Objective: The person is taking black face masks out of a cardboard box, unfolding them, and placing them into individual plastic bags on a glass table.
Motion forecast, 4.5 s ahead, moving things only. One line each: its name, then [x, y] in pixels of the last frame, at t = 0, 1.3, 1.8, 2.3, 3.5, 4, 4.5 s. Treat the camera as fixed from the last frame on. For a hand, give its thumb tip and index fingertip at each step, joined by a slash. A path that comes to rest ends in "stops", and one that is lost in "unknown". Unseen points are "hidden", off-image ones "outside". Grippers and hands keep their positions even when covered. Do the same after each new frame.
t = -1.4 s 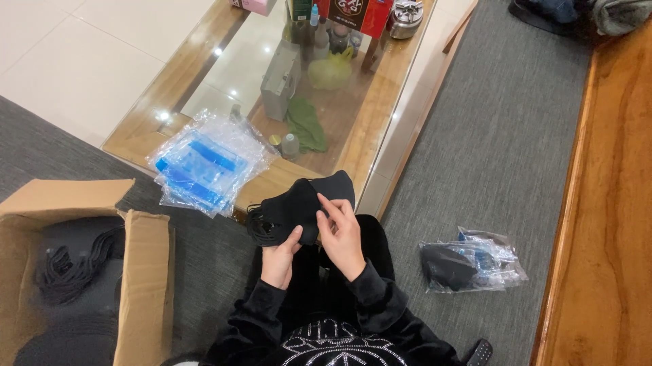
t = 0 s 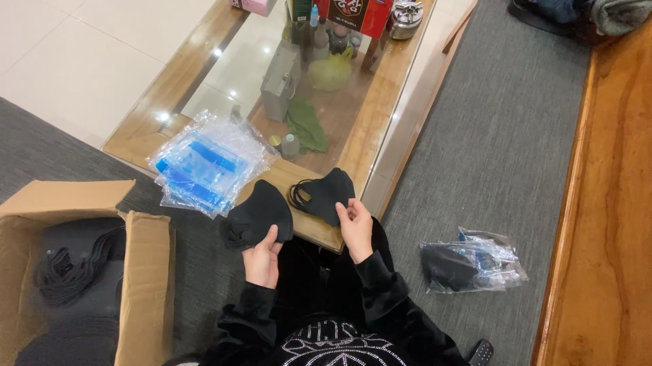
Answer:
stack of black face masks: [260, 217] [276, 216] [279, 216] [284, 218] [282, 219] [259, 219] [271, 219]
black face mask: hidden hidden hidden hidden [286, 214] [325, 201] [326, 201]
left hand: [276, 224]/[264, 215] [290, 226]/[276, 217] [293, 226]/[278, 216] [299, 230]/[277, 217] [298, 234]/[285, 220] [275, 227]/[257, 218] [289, 229]/[270, 219]
right hand: [339, 205]/[340, 206] [331, 215]/[340, 199] [333, 214]/[341, 199] [334, 208]/[333, 195] [316, 223]/[315, 217] [344, 208]/[345, 208] [343, 214]/[351, 199]

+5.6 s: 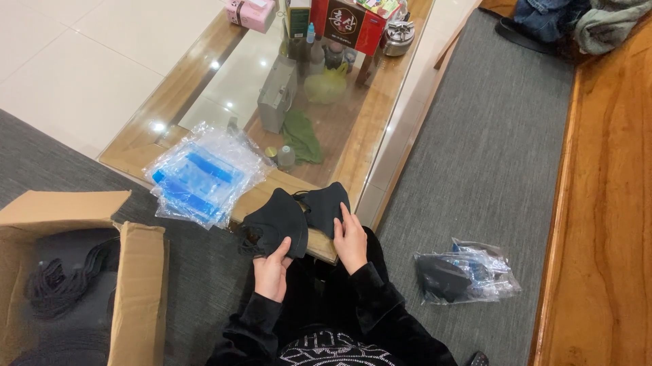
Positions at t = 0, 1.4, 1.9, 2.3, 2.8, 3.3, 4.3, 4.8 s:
stack of black face masks: [276, 225] [286, 234] [278, 234] [264, 227] [270, 227] [275, 228] [288, 233] [293, 241]
black face mask: hidden [298, 225] [310, 218] [327, 210] [326, 209] [334, 203] stops
left hand: [286, 242]/[286, 233] [301, 247]/[296, 235] [290, 242]/[289, 230] [274, 239]/[269, 227] [281, 242]/[274, 228] [284, 243]/[281, 231] [297, 246]/[297, 235] [306, 254]/[300, 232]
right hand: [337, 222]/[341, 205] [315, 230]/[319, 225] [324, 226]/[325, 221] [339, 223]/[342, 217] [336, 227]/[346, 208] [335, 227]/[340, 209] [330, 223]/[331, 208] [321, 226]/[320, 213]

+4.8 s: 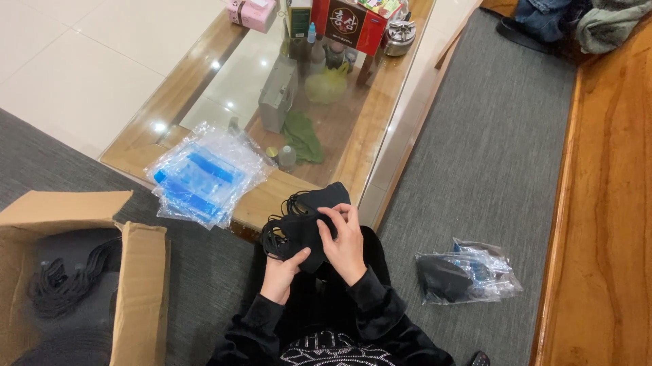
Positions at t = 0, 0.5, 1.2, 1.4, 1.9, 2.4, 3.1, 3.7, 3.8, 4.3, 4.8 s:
stack of black face masks: [292, 240] [282, 236] [273, 233] [274, 232] [261, 227] [276, 230] [282, 233] [291, 240] [290, 240] [285, 239] [275, 238]
black face mask: [297, 235] [295, 223] [304, 217] [315, 209] [323, 209] [323, 208] [327, 202] stops
left hand: [305, 253]/[300, 232] [295, 243]/[295, 236] [292, 245]/[292, 239] [289, 244]/[290, 238] [274, 241]/[273, 234] [285, 242]/[288, 237] [290, 244]/[292, 238] [303, 251]/[303, 243] [303, 251]/[303, 242] [300, 248]/[302, 246] [286, 243]/[289, 242]
right hand: [320, 225]/[320, 212] [311, 237]/[317, 224] [326, 224]/[328, 216] [334, 219]/[333, 213] [336, 220]/[342, 213] [334, 221]/[345, 204] [334, 221]/[341, 206] [313, 226]/[313, 210] [315, 224]/[320, 202] [312, 232]/[319, 221] [315, 236]/[313, 227]

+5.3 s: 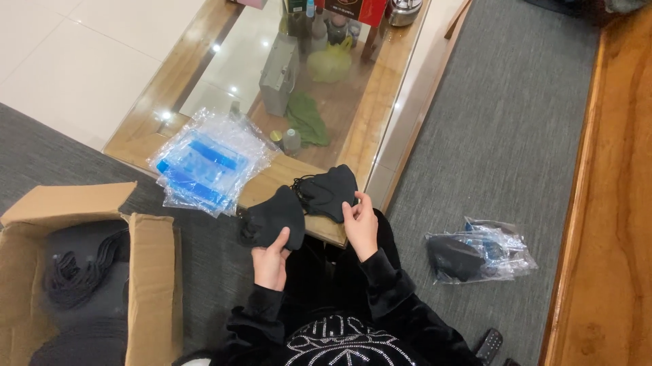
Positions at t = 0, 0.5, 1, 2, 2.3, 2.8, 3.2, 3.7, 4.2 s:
stack of black face masks: [273, 221] [289, 230] [295, 231] [285, 240] [286, 242] [278, 241] [280, 238] stops
black face mask: hidden hidden hidden [292, 235] [293, 234] [321, 200] stops
left hand: [289, 229]/[275, 221] [299, 239]/[288, 227] [302, 233]/[291, 222] [299, 238]/[289, 228] [299, 243]/[287, 229] [287, 246]/[281, 231] [288, 249]/[289, 236] [289, 248]/[291, 236] [291, 244]/[286, 231]
right hand: [347, 205]/[355, 197] [339, 204]/[348, 189] [338, 202]/[348, 188] [305, 246]/[305, 240] [321, 230]/[321, 223] [339, 208]/[348, 196] [335, 212]/[340, 198] stops

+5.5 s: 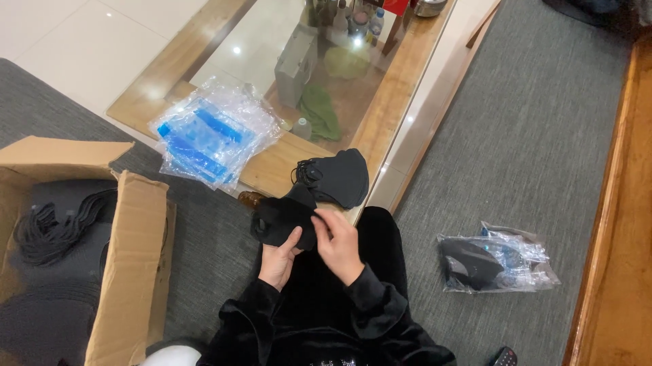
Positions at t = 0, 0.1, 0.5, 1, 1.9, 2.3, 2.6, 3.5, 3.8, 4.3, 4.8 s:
black face mask: [288, 213] [292, 209] [338, 178] [342, 175] [342, 175] [342, 175] [342, 175] [342, 175] [342, 175] hidden hidden
black face mask: hidden hidden hidden hidden hidden hidden hidden [291, 214] [293, 211] [337, 177] [338, 177]
right hand: [314, 219]/[312, 213] [322, 210]/[319, 204] [356, 190]/[365, 180] [345, 193]/[355, 176] [346, 193]/[354, 176] [350, 195]/[353, 178] [319, 207]/[319, 188] [308, 228]/[310, 218] [319, 215]/[316, 206] [349, 191]/[358, 179] [348, 194]/[356, 178]

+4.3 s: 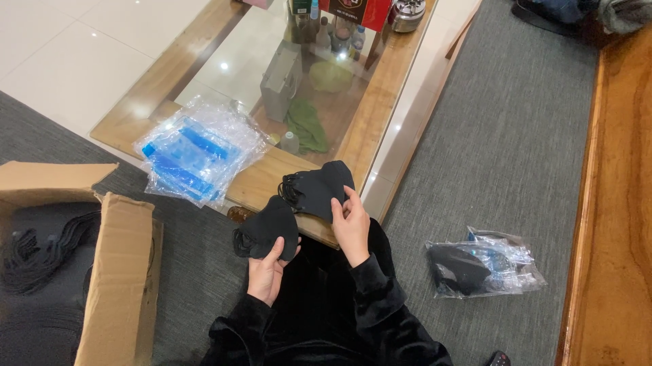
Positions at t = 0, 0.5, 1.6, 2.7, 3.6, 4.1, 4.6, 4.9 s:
black face mask: hidden hidden hidden [284, 230] [324, 189] stops
right hand: [335, 202]/[344, 190] [334, 204]/[341, 189] [333, 203]/[339, 188] [298, 228]/[301, 219] [337, 202]/[342, 195] [334, 203]/[343, 184] [333, 204]/[339, 189] [333, 204]/[339, 189]

